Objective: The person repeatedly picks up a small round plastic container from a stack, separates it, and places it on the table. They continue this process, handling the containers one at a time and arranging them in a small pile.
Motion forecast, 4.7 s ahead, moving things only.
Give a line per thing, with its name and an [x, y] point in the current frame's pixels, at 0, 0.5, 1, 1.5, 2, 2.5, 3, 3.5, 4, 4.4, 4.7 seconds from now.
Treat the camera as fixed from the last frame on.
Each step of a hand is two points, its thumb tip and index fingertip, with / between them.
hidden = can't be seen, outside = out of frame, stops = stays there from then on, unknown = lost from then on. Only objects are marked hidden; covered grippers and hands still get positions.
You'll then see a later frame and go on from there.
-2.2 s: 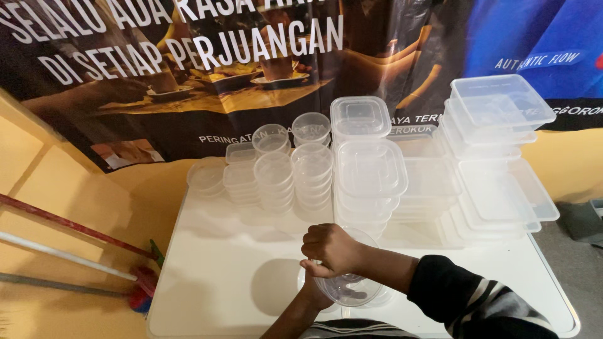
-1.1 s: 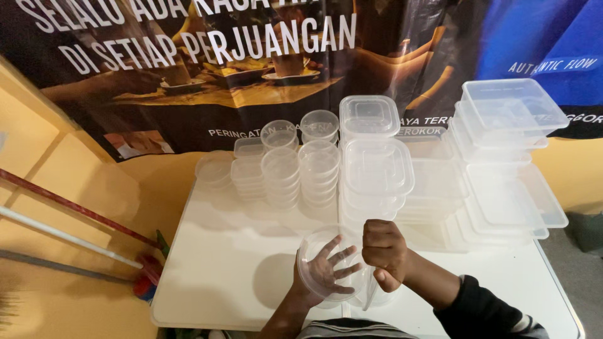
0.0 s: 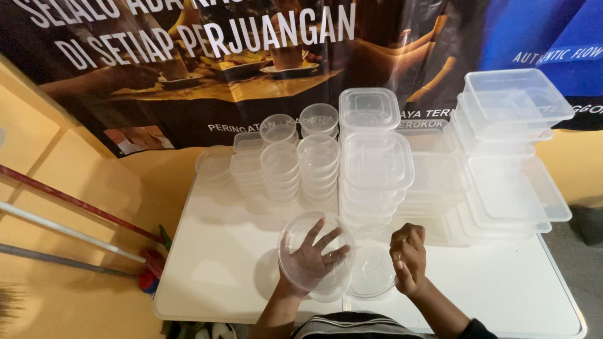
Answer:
round clear plastic bowl: [316, 251] [312, 252] [311, 253] [315, 256] [314, 256] [314, 257] [321, 257] [332, 256] [324, 271] stops
round clear plastic lid: [371, 260] [372, 261] [377, 262] [380, 271] [374, 270] stops
left hand: [286, 230]/[325, 219] [280, 232]/[318, 220] [281, 236]/[314, 224] [284, 238]/[318, 229] [284, 239]/[318, 230] [284, 240]/[318, 231] [289, 237]/[326, 230] [303, 233]/[340, 228] [304, 247]/[304, 251] [303, 259]/[300, 254] [303, 258]/[300, 254]
right hand: [395, 260]/[395, 259] [393, 256]/[393, 240] [402, 256]/[403, 243] [402, 262]/[404, 250] [391, 256]/[397, 247] [386, 256]/[393, 246] [369, 248]/[358, 236] [364, 256]/[361, 236] [354, 260]/[350, 247] [345, 270]/[348, 253] [345, 271]/[347, 254]

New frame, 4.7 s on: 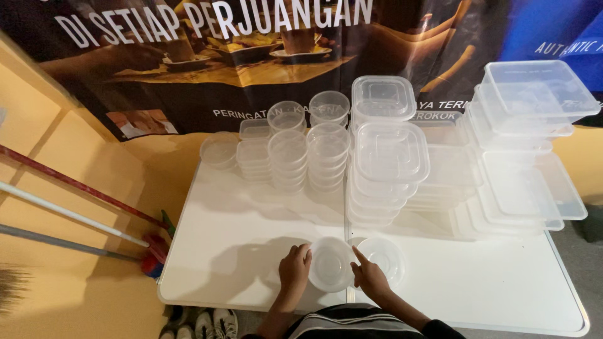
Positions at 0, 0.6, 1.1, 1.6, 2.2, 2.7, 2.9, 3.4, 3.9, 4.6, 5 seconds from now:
round clear plastic bowl: [220, 151] [220, 151] [220, 151] [220, 151] [215, 150] [216, 157] [215, 167] [221, 198] [256, 212] [336, 232] [341, 243]
round clear plastic lid: [220, 148] [220, 148] [220, 148] [220, 148] [215, 147] [216, 154] [215, 164] [220, 196] [256, 210] [336, 229] [342, 241]
left hand: [310, 250]/[307, 245] [294, 237]/[292, 233] [234, 187]/[234, 180] [219, 153]/[219, 152] [209, 151]/[216, 153] [213, 159]/[213, 160] [214, 174]/[210, 170] [218, 213]/[217, 213] [248, 229]/[247, 227] [309, 239]/[307, 235] [303, 229]/[323, 227]
right hand: [352, 264]/[355, 247] [351, 258]/[357, 243] [359, 250]/[361, 238] [361, 249]/[361, 237] [360, 240]/[360, 229] [364, 243]/[364, 233] [365, 244]/[365, 234] [365, 251]/[365, 241] [366, 255]/[366, 244] [361, 226]/[361, 214] [369, 238]/[365, 227]

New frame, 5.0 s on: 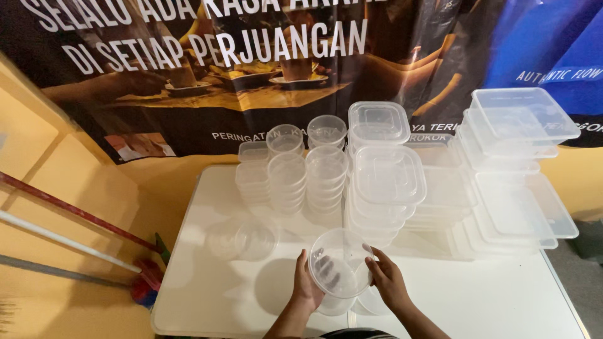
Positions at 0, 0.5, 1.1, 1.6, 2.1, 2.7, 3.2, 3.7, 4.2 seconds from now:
round clear plastic bowl: [340, 265] [346, 271] [362, 287] [363, 287] [357, 285] [344, 276] [333, 268] [327, 262] [324, 261]
round clear plastic lid: [341, 262] [347, 268] [365, 285] [366, 285] [360, 280] [379, 283] [388, 283] [392, 284] [387, 274]
left hand: [302, 251]/[322, 248] [319, 248]/[351, 247] [343, 258]/[368, 262] [340, 258]/[368, 263] [347, 266]/[362, 259] [317, 250]/[353, 252] [304, 246]/[340, 243] [296, 244]/[334, 235] [289, 245]/[328, 232]
right hand: [368, 259]/[364, 247] [370, 254]/[377, 232] [316, 262]/[331, 264] [315, 264]/[335, 265] [335, 264]/[348, 266] [382, 268]/[385, 268] [409, 285]/[414, 283] [414, 297]/[418, 294] [409, 275]/[409, 266]

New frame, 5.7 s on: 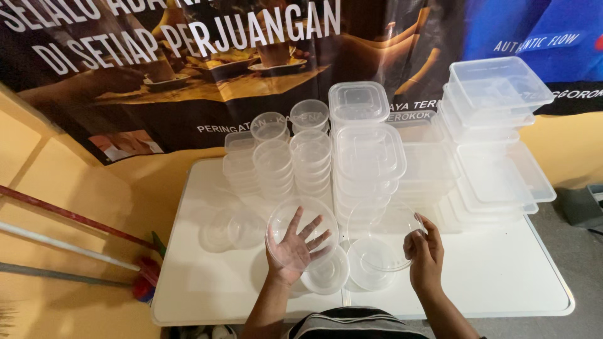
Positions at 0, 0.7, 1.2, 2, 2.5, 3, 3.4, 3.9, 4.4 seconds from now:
round clear plastic bowl: [301, 234] [309, 249] [310, 250] [324, 248] [320, 261] stops
round clear plastic lid: [391, 241] [376, 262] [371, 261] stops
round clear lidded container: [247, 229] [247, 229] [247, 229] [247, 229] [247, 229] [247, 229] [247, 229] [247, 225] [264, 216]
left hand: [269, 223]/[302, 208] [280, 236]/[311, 229] [279, 237]/[312, 229] [291, 234]/[319, 226] [294, 247]/[297, 243] [301, 252]/[299, 248] [301, 250]/[300, 246] [247, 231]/[261, 242] [259, 233]/[262, 242]
right hand: [416, 233]/[415, 216] [399, 256]/[401, 245] [389, 257]/[395, 245] [356, 243]/[349, 229] [345, 256]/[342, 247] [343, 262]/[344, 246] [343, 261]/[345, 245] [354, 253]/[357, 240] [355, 247]/[354, 236]

